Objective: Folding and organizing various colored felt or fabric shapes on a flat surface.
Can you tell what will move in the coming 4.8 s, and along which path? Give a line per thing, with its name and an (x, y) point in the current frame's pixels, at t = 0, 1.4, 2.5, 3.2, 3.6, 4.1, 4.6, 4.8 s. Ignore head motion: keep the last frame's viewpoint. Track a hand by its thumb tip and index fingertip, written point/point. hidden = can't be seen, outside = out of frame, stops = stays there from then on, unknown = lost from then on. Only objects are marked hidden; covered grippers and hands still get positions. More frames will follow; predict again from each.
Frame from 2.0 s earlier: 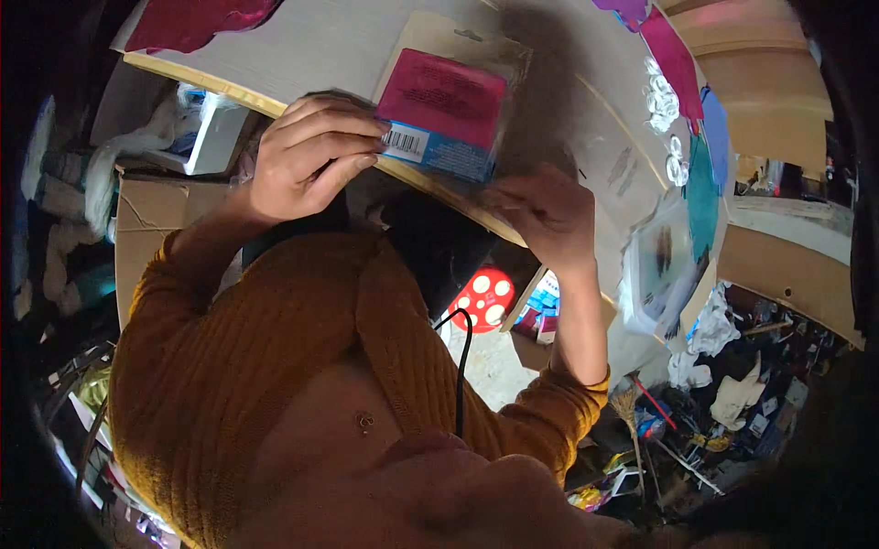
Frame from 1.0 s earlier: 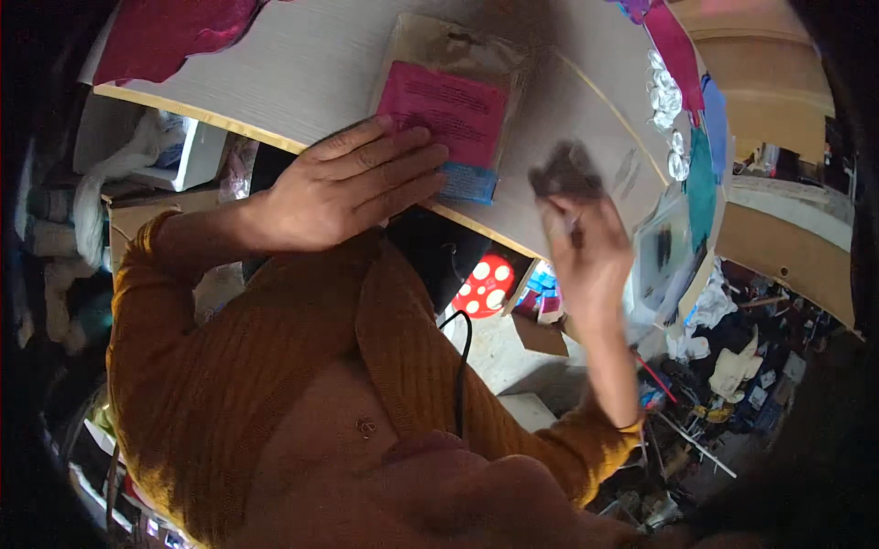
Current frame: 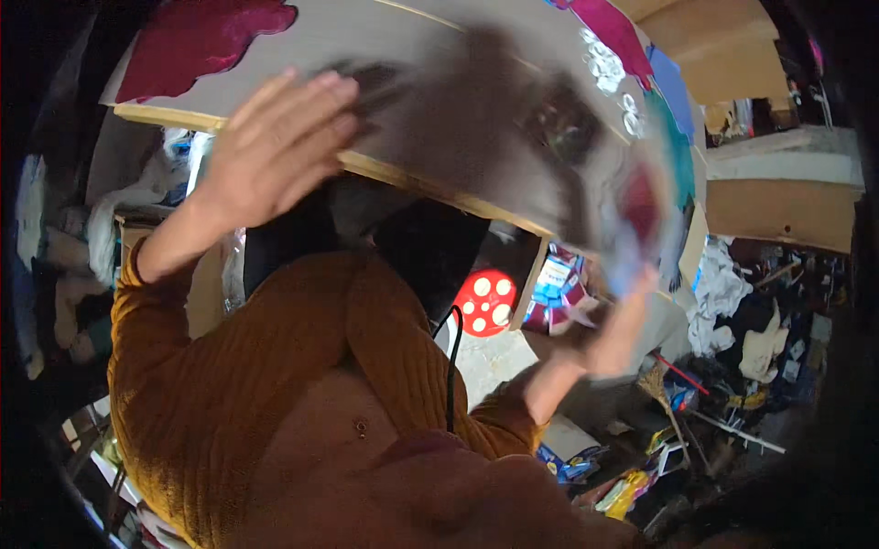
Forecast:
left hand: (332, 159)/(352, 124) (483, 54)/(495, 56) (244, 190)/(248, 177) outside outside outside outside outside
right hand: (607, 292)/(629, 269) (430, 117)/outside (537, 35)/(537, 7) outside outside outside unknown

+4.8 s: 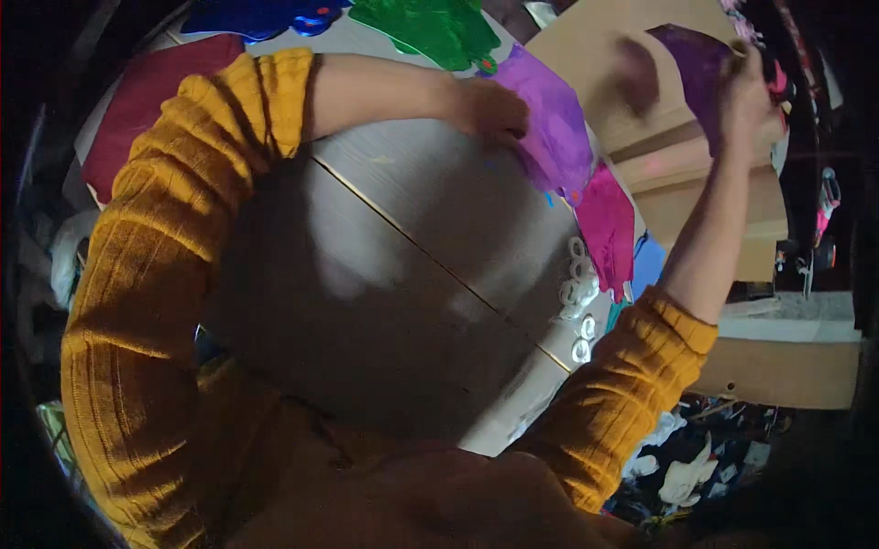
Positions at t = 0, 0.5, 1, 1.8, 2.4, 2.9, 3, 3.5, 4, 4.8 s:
purple foil balloon: (698, 75) (495, 47) outside outside outside outside outside outside outside hidden
green foil balloon: (426, 27) (430, 18) (402, 14) (413, 18) outside (278, 4) (272, 8) outside outside hidden
dark blue foil balloon: (261, 14) (261, 14) (261, 14) (261, 14) (261, 14) (289, 23) (288, 26) (288, 22) (296, 16) outside
left hand: (507, 136)/(511, 128) (378, 32)/(381, 20) (400, 20)/(398, 14) (399, 40)/(398, 29) (407, 62)/(406, 50) (234, 47)/(243, 34) (244, 40)/(249, 31) (272, 3)/outside outside (284, 31)/(280, 12)
right hand: (721, 49)/(724, 44) outside (432, 5)/(441, 4) (439, 1)/(442, 12) outside outside outside (272, 4)/outside (281, 10)/(299, 11) outside

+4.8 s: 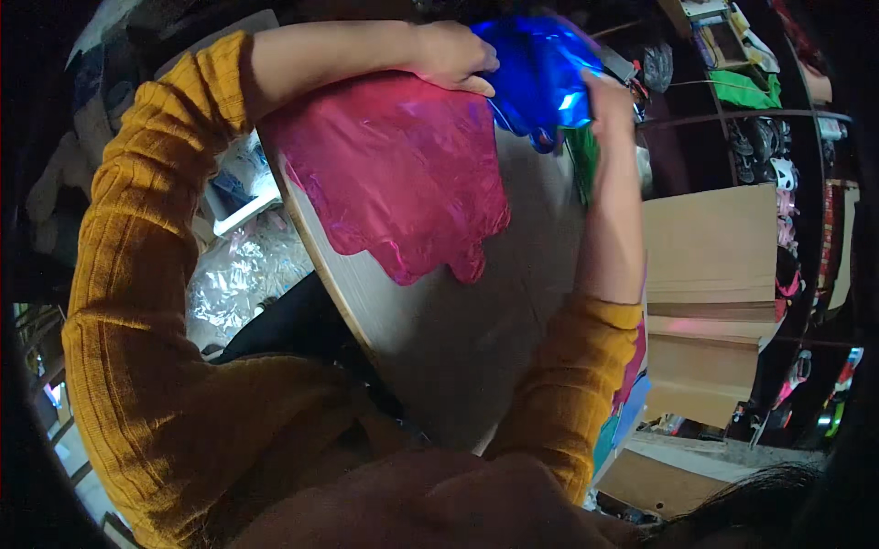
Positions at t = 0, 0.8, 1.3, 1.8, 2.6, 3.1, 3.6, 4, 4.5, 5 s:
purple foil balloon: hidden (469, 117) (434, 102) (401, 96) hidden hidden (499, 359) (504, 360) (498, 366) (497, 373)
green foil balloon: hidden (424, 65) (377, 95) (362, 151) (589, 258) (678, 314) (445, 402) (476, 448) (446, 390) (458, 442)
dark blue foil balloon: (538, 75) (388, 293) (296, 369) (257, 408) (406, 187) (652, 347) (454, 459) (471, 448) (483, 442) (501, 441)
red foil balloon: (396, 172) (354, 162) (363, 189) (354, 196) (381, 141) (631, 367) (560, 391) (571, 323) (571, 334) hidden
left hand: (497, 102)/(492, 74) (298, 215)/(317, 187) (337, 183)/(331, 165) (340, 198)/(337, 173) (324, 242)/(336, 208) (320, 231)/(347, 193) (464, 378)/(499, 330) (497, 360)/(532, 317) (524, 352)/(559, 316) (541, 345)/(576, 322)
right hand: (594, 78)/(596, 87) (411, 151)/(413, 132) (390, 169)/(391, 152) (347, 179)/(363, 159) (445, 147)/(462, 122) (643, 385)/(661, 364) (499, 415)/(545, 391) (531, 393)/(575, 368) (550, 380)/(585, 357) (547, 378)/(583, 345)

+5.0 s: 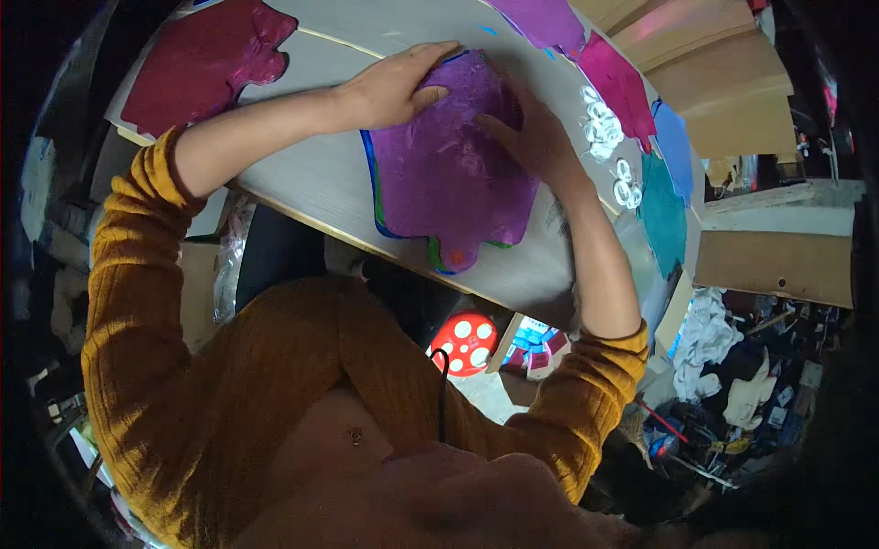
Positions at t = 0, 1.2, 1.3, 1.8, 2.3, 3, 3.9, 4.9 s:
purple foil balloon: (450, 162) (453, 198) stops
teal foil balloon: (663, 213) (663, 213) (663, 213) (658, 223) (654, 225) (714, 212) (739, 211) (687, 124)
left hand: (441, 90)/(457, 44) (643, 228)/(647, 216) (638, 222)/(641, 211) (671, 213)/(665, 203) (674, 220)/(676, 208) (645, 233)/(650, 225) (642, 138)/(646, 131) (670, 132)/(672, 126)
right hand: (477, 118)/(498, 65) (653, 252)/(657, 238) (655, 250)/(658, 238) (667, 249)/(672, 245) (667, 218)/(665, 218) (744, 222)/(739, 223) (763, 203)/(766, 192) (687, 134)/(687, 139)

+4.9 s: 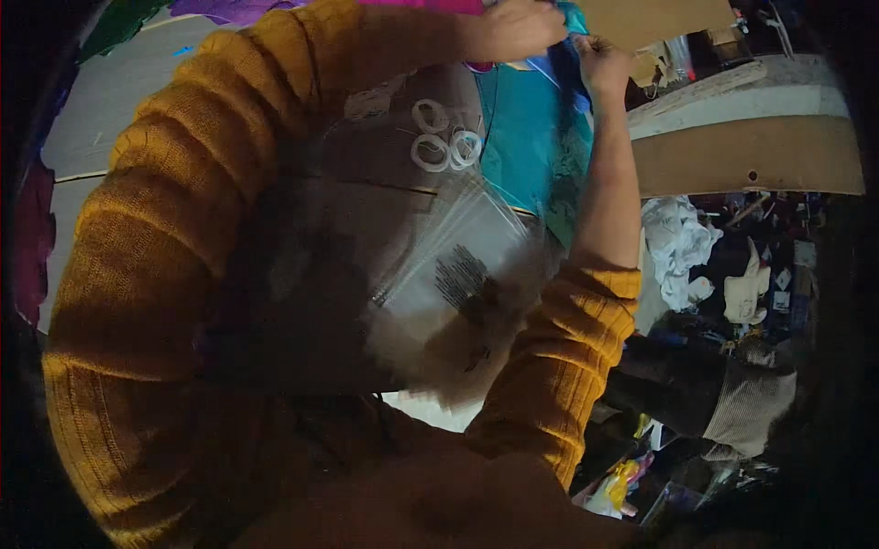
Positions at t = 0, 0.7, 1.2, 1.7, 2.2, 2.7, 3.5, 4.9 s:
teal foil balloon: (574, 22) (719, 131) outside outside outside hidden hidden (90, 307)
light blue foil balloon: (560, 58) (722, 29) (162, 162) (114, 92) (173, 39) (203, 8) outside hidden
magenta foil balloon: (439, 10) (439, 10) (439, 10) (406, 31) (403, 24) (436, 40) (537, 11) outside
left hand: (547, 38)/(550, 29) (529, 83)/(522, 62) (283, 51)/(295, 41) (293, 44)/(305, 34) (336, 12)/(335, 5) (319, 33)/(329, 20) (326, 50)/(356, 41) unknown
right hand: (573, 32)/(577, 40) (779, 69)/(777, 82) (431, 9)/outside (336, 27)/(317, 20) (333, 29)/(349, 20) (359, 2)/(376, 16) outside (88, 247)/(99, 191)

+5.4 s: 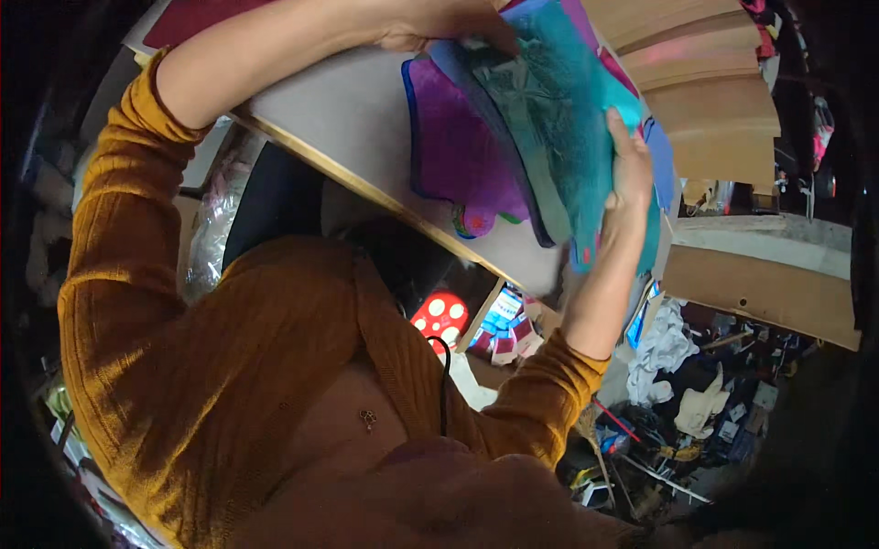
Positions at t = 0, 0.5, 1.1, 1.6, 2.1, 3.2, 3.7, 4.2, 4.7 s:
teal foil balloon: (549, 117) (484, 147) (493, 151) (490, 150) (467, 154) (427, 127) (423, 117) (430, 133) (436, 128)
light blue foil balloon: (474, 110) hidden hidden hidden hidden (340, 133) hidden hidden hidden
magenta foil balloon: (604, 55) (462, 50) (468, 63) (479, 61) (520, 65) (507, 131) (509, 122) (507, 119) (461, 43)
left hand: (492, 49)/(491, 56) (434, 94)/(465, 47) (426, 150)/(463, 118) (431, 153)/(456, 123) (412, 128)/(439, 103) (350, 221)/(355, 225) (341, 236)/(344, 237) (362, 152)/(386, 81) (391, 147)/(406, 81)
right hand: (611, 109)/(597, 109) (546, 127)/(541, 129) (556, 141)/(562, 143) (519, 105)/(534, 95) (512, 113)/(511, 99) (380, 232)/(338, 184) (368, 214)/(354, 185) (509, 156)/(541, 124) (501, 128)/(523, 97)

